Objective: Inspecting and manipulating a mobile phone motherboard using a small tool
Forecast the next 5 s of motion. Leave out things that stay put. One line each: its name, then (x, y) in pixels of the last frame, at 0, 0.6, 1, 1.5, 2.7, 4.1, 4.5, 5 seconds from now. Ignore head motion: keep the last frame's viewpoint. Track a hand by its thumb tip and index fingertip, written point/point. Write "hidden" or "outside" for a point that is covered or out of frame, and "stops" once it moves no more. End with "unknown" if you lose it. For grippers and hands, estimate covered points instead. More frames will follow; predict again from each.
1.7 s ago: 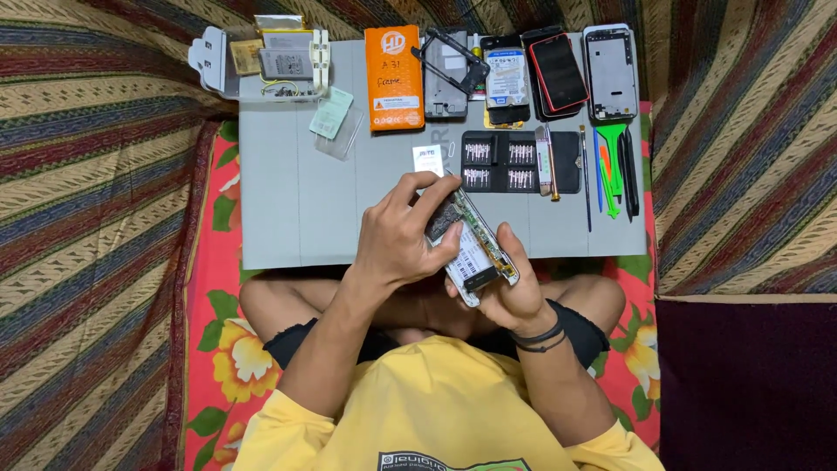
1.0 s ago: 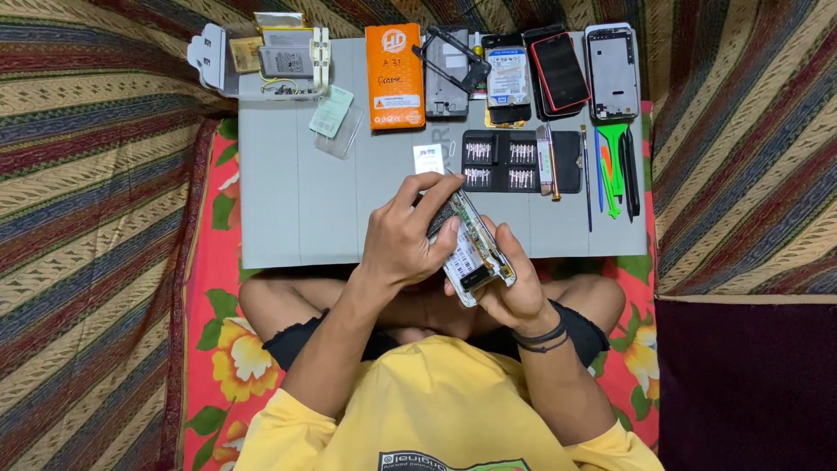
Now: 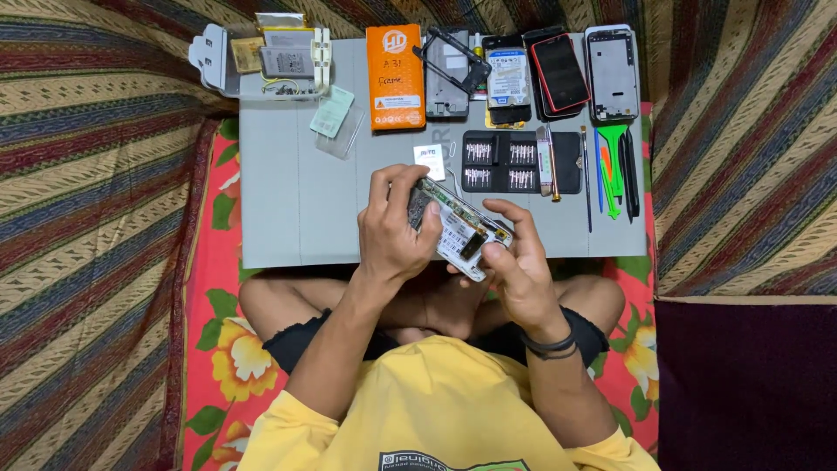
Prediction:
opened phone with exposed motherboard: (458, 229) (456, 226) (457, 228) (458, 230) (463, 228) (420, 254) (419, 257) (428, 257)
left hand: (432, 204)/(428, 168) (436, 205)/(426, 171) (440, 205)/(429, 173) (440, 206)/(431, 175) (442, 210)/(442, 182) (403, 226)/(410, 198) (404, 225)/(418, 200) (412, 227)/(434, 201)
right hand: (494, 244)/(490, 201) (493, 231)/(480, 226) (495, 225)/(477, 225) (496, 225)/(480, 227) (489, 232)/(486, 222) (385, 303)/(418, 249) (377, 318)/(414, 247) (380, 316)/(419, 250)

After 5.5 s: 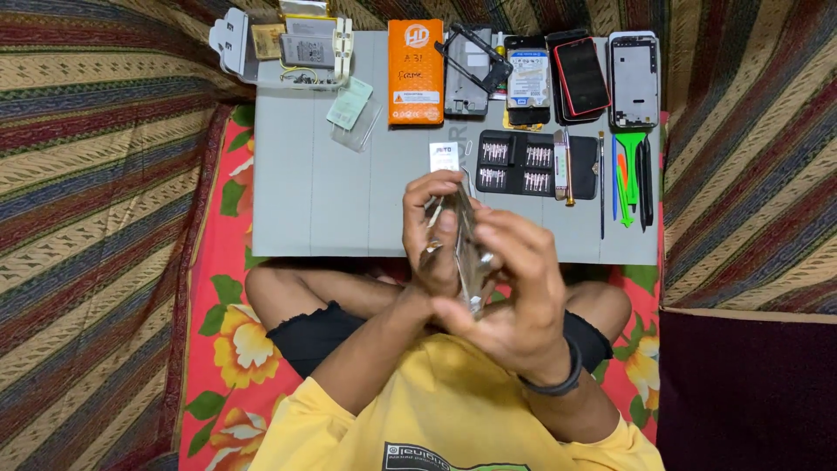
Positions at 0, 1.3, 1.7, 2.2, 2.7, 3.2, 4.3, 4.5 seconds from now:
opened phone with exposed motherboard: (462, 246) (480, 211) stops
left hand: (451, 215)/(452, 188) (461, 203)/(449, 195) (458, 206)/(448, 204) (463, 210)/(447, 212) (464, 207)/(448, 209) (464, 207)/(448, 208) (460, 203)/(444, 204) (455, 202)/(437, 198)
right hand: (430, 299)/(482, 229) (527, 208)/(541, 190) (520, 202)/(533, 188) (521, 204)/(533, 193) (519, 204)/(521, 193) (517, 211)/(509, 192) (520, 211)/(501, 198) (519, 211)/(501, 197)

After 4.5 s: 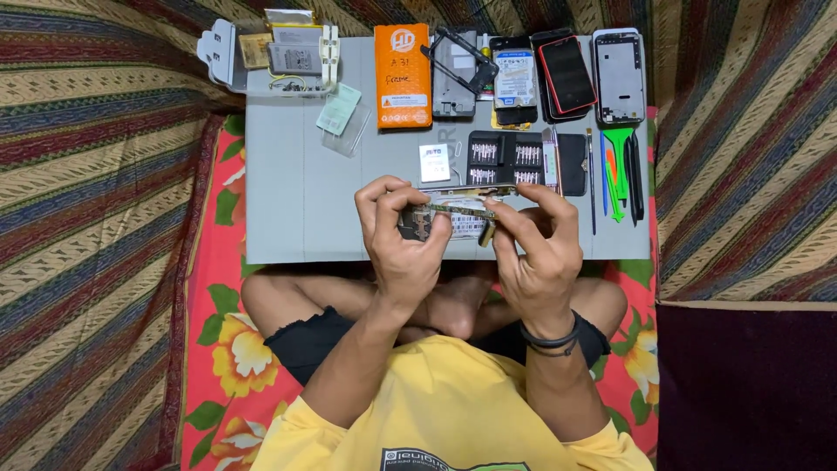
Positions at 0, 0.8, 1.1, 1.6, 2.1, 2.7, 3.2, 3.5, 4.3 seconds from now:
opened phone with exposed motherboard: (462, 213) (462, 221) (465, 226) (470, 231) stops
left hand: (442, 207)/(424, 203) (442, 212)/(425, 205) (450, 215)/(430, 210) (453, 221)/(436, 216) (451, 224)/(440, 219) (454, 225)/(443, 220) (451, 225)/(439, 215) stops
right hand: (505, 213)/(487, 200) (513, 222)/(533, 195) (513, 221)/(531, 195) (511, 222)/(526, 194) (509, 223)/(522, 202) stops

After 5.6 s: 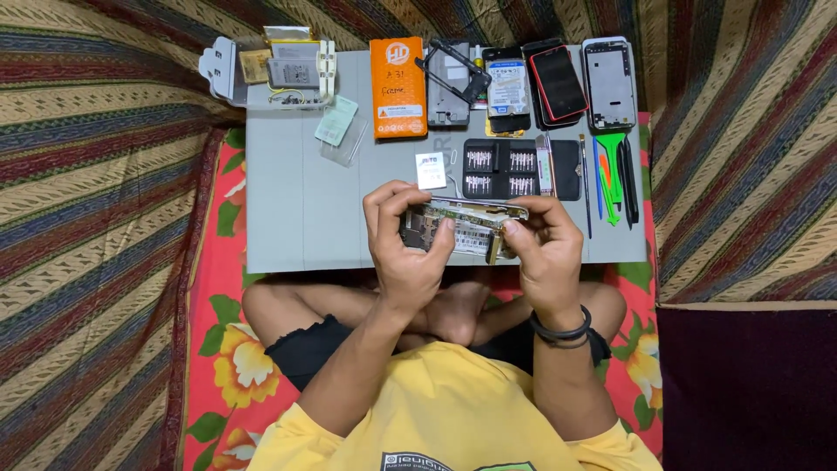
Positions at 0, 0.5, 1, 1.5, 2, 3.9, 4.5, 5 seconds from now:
opened phone with exposed motherboard: (464, 228) (434, 229) (412, 232) (403, 231) (407, 236) (366, 218) stops
left hand: (450, 216)/(428, 196) (420, 214)/(402, 204) (397, 218)/(382, 209) (390, 233)/(372, 219) (394, 233)/(383, 216) (355, 212)/(339, 208) stops
right hand: (509, 222)/(511, 205) (471, 222)/(470, 206) (445, 225)/(441, 216) (434, 229)/(426, 212) (431, 236)/(422, 221) unknown

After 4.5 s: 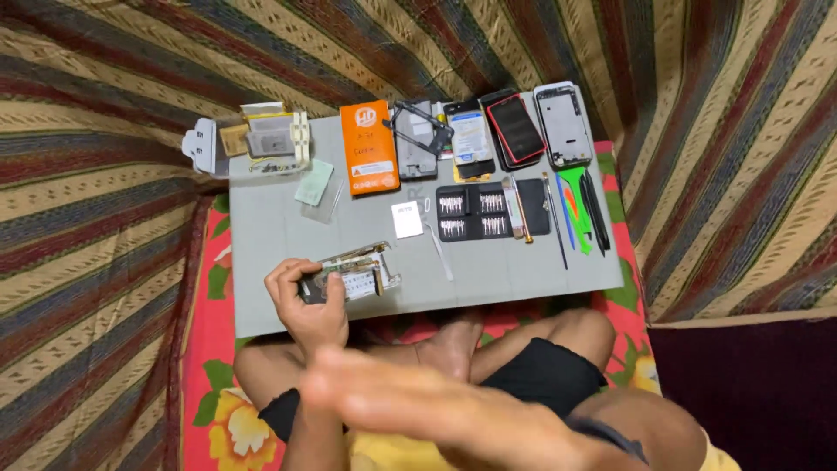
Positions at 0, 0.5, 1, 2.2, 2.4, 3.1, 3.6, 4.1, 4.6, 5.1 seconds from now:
opened phone with exposed motherboard: (349, 275) (348, 273) (336, 267) (402, 257) (410, 258) (402, 233) (398, 235) (411, 278) (424, 293) (418, 251)
left hand: (336, 272)/(319, 269) (333, 272)/(316, 270) (322, 277)/(306, 268) (375, 248)/(362, 242) (387, 245)/(374, 236) (380, 223)/(363, 218) (375, 228)/(361, 225) (387, 272)/(371, 269) (404, 290)/(386, 284) (395, 245)/(379, 236)

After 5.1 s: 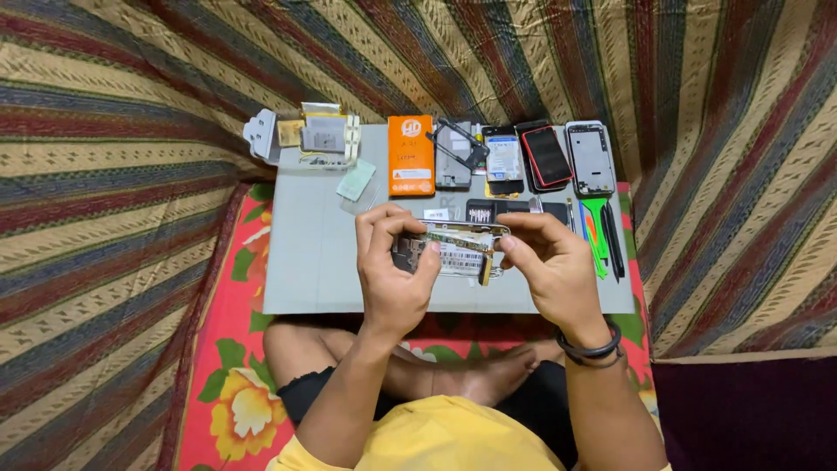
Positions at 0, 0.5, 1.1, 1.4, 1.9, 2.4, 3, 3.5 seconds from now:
opened phone with exposed motherboard: (452, 250) (461, 232) (462, 233) (461, 232) (463, 227) (464, 222) (461, 223) (454, 225)
left hand: (435, 240)/(422, 230) (446, 225)/(437, 214) (447, 219)/(435, 207) (448, 220)/(434, 208) (448, 216)/(435, 203) (450, 212)/(436, 199) (450, 220)/(437, 179) (443, 216)/(435, 175)
right hand: (504, 242)/(502, 219) (512, 218)/(508, 206) (520, 227)/(516, 210) (521, 232)/(517, 211) (522, 236)/(526, 203) (482, 259)/(500, 210) (491, 249)/(500, 215) (485, 255)/(493, 225)

